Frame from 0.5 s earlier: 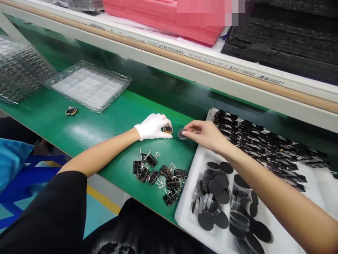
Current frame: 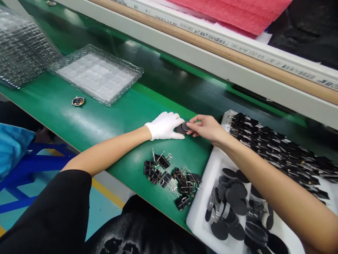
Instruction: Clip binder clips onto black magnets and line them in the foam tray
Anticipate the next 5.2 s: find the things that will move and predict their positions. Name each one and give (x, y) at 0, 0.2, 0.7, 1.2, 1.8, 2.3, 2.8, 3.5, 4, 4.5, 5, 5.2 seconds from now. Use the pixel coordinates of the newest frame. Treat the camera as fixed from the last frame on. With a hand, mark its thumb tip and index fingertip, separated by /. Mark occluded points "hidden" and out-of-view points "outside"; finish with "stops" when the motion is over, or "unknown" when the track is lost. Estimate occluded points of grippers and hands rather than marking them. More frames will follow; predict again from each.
round metal case: (180, 128) (182, 130) (186, 127) (188, 129) (185, 127) (181, 127) (184, 132) (191, 133) (191, 135) (180, 134) (180, 128) (182, 127)
black round disc: (181, 128) (183, 129) (182, 126) (182, 128) (182, 125) (178, 126) (181, 132) (187, 133) (187, 132) (179, 131) (180, 126) (181, 125)
black round disc: (186, 126) (194, 128) (191, 137) (196, 140) (196, 154) stops
black binder clip: hidden hidden (178, 174) (178, 174) (178, 173) (193, 133) (192, 134) (193, 134) (192, 132) (185, 128) (174, 124) (175, 123)
black binder clip: (164, 162) (164, 162) (164, 162) (164, 162) (164, 162) (164, 162) (164, 162) (164, 162) (164, 162) (164, 161) (191, 132) (191, 132)
left hand: (183, 137)/(180, 125) (183, 135)/(181, 126) (183, 129)/(179, 126) (181, 130)/(181, 125) (185, 131)/(183, 123) (179, 132)/(179, 123) (182, 139)/(180, 130) (190, 141)/(185, 128) (189, 140)/(185, 129) (177, 136)/(182, 124) (172, 130)/(176, 121) (176, 131)/(176, 117)
right hand: (184, 125)/(190, 125) (187, 125)/(196, 126) (192, 137)/(195, 136) (194, 140)/(197, 140) (184, 173)/(196, 179) (190, 120)/(194, 124) (200, 106)/(197, 109) (200, 108)/(196, 109) (206, 108)/(203, 111) (169, 160)/(174, 163) (194, 131)/(196, 137) (192, 110)/(198, 120)

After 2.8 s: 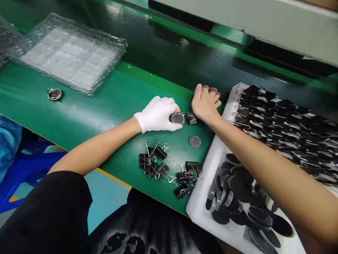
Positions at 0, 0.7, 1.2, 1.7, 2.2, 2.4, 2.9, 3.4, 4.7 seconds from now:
round metal case: (177, 119) (184, 119) (184, 119) (174, 117) (175, 112) (176, 110) (178, 116) (182, 116) (193, 128)
black round disc: (178, 118) (184, 118) (185, 117) (174, 117) (176, 111) (177, 110) (178, 115) (182, 115) (194, 126)
black binder clip: (191, 119) (192, 118) (191, 116) (182, 112) (170, 109) (170, 108) (172, 114) (177, 115) (181, 124)
black binder clip: (160, 153) (160, 153) (160, 153) (159, 152) (189, 116) (188, 117) (189, 117) (190, 117) (202, 130)
left hand: (179, 125)/(176, 115) (188, 127)/(182, 113) (188, 126)/(183, 114) (173, 123)/(178, 109) (167, 117)/(171, 105) (171, 118)/(171, 101) (174, 121)/(173, 111) (180, 123)/(177, 112) (191, 130)/(182, 131)
right hand: (199, 83)/(196, 88) (199, 86)/(195, 87) (207, 85)/(204, 89) (164, 152)/(170, 155) (192, 115)/(195, 122) (189, 90)/(197, 101) (197, 82)/(194, 88) (202, 81)/(197, 88) (192, 134)/(186, 129)

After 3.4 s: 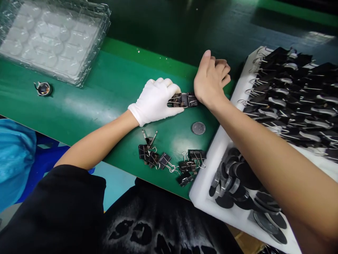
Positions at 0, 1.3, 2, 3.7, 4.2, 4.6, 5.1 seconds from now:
round metal case: (183, 101) (193, 115) outside hidden hidden hidden hidden
round metal case: (44, 89) (44, 89) (44, 89) (44, 89) (44, 89) (73, 99) (167, 89)
black round disc: (183, 99) (194, 113) outside hidden hidden hidden hidden
black round disc: (199, 128) (199, 128) (199, 128) (199, 128) (196, 130) (202, 116) (183, 90)
black binder clip: (177, 100) (182, 113) (329, 131) hidden hidden hidden hidden
black binder clip: (192, 100) (204, 116) outside hidden hidden hidden hidden
left hand: (181, 109)/(176, 96) (191, 117)/(181, 118) (179, 92)/(181, 91) (157, 179)/(159, 136) (102, 105)/(72, 80) (82, 103)/(76, 96) (174, 99)/(169, 79)
right hand: (206, 52)/(200, 63) (193, 122)/(185, 116) outside unknown

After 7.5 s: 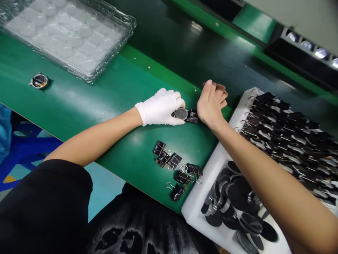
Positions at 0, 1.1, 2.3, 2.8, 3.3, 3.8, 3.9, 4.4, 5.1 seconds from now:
round metal case: (181, 114) (185, 114) (173, 109) (175, 110) (177, 111) (180, 110) (179, 110) (181, 111) (178, 110)
black round disc: (181, 113) (185, 113) (173, 108) (175, 109) (177, 110) (180, 108) (179, 108) (180, 110) (178, 108)
black binder clip: (192, 116) (194, 116) hidden (165, 107) (167, 107) (171, 106) (170, 105) (172, 108) (169, 106)
black binder clip: (175, 161) (175, 161) (187, 141) (188, 116) (185, 113) (185, 113) (185, 112) (185, 114) (188, 111)
left hand: (180, 121)/(179, 109) (186, 124)/(185, 111) (170, 118)/(175, 98) (169, 116)/(168, 102) (170, 115)/(169, 102) (172, 113)/(175, 102) (173, 114)/(175, 102) (177, 117)/(178, 104) (176, 97)/(172, 103)
right hand: (209, 82)/(201, 85) (214, 83)/(203, 87) (191, 143)/(185, 142) (192, 115)/(192, 116) (196, 75)/(199, 76) (203, 81)/(199, 83) (202, 81)/(198, 83) (199, 84)/(195, 88) (175, 120)/(180, 116)

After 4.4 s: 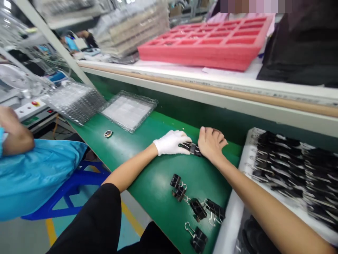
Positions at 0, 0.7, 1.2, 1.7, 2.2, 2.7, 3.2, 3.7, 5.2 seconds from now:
round metal case: (193, 148) (188, 147) (202, 157) outside (312, 226) (287, 224) (287, 217) outside outside
black round disc: (193, 147) (188, 146) (202, 155) outside (313, 222) (288, 221) (288, 214) outside outside
black binder clip: (186, 146) (181, 145) (193, 151) outside (282, 210) (262, 207) (262, 203) outside outside
black binder clip: (199, 151) (197, 148) (212, 161) hidden (327, 237) (307, 238) (293, 225) hidden outside
left hand: (190, 153)/(190, 143) (185, 138)/(185, 142) (178, 131)/(188, 138) (188, 136)/(188, 137) (307, 239)/(310, 220) (289, 236)/(286, 231) (283, 223)/(277, 216) (243, 170)/(241, 155) (176, 143)/(176, 139)
right hand: (203, 129)/(203, 130) (186, 154)/(191, 152) (199, 162)/(204, 161) unknown

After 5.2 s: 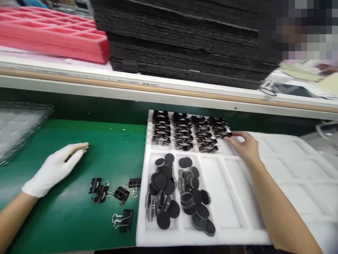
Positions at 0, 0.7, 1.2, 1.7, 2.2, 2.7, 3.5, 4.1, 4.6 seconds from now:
round metal case: hidden hidden (95, 154) (117, 146) (118, 146) (118, 146) (111, 142) (115, 151) (119, 153)
black round disc: hidden hidden hidden (140, 159) (115, 148) (113, 147) (107, 143) (110, 151) (114, 152)
black binder clip: (95, 185) (95, 185) (95, 185) (95, 185) (95, 185) (95, 185) (102, 170) (125, 151) (129, 151)
left hand: (85, 151)/(89, 146) outside (99, 156)/(97, 148) (115, 155)/(115, 143) (116, 155)/(114, 145) (115, 152)/(114, 141) (108, 147)/(106, 140) (111, 157)/(111, 149) (114, 158)/(114, 150)

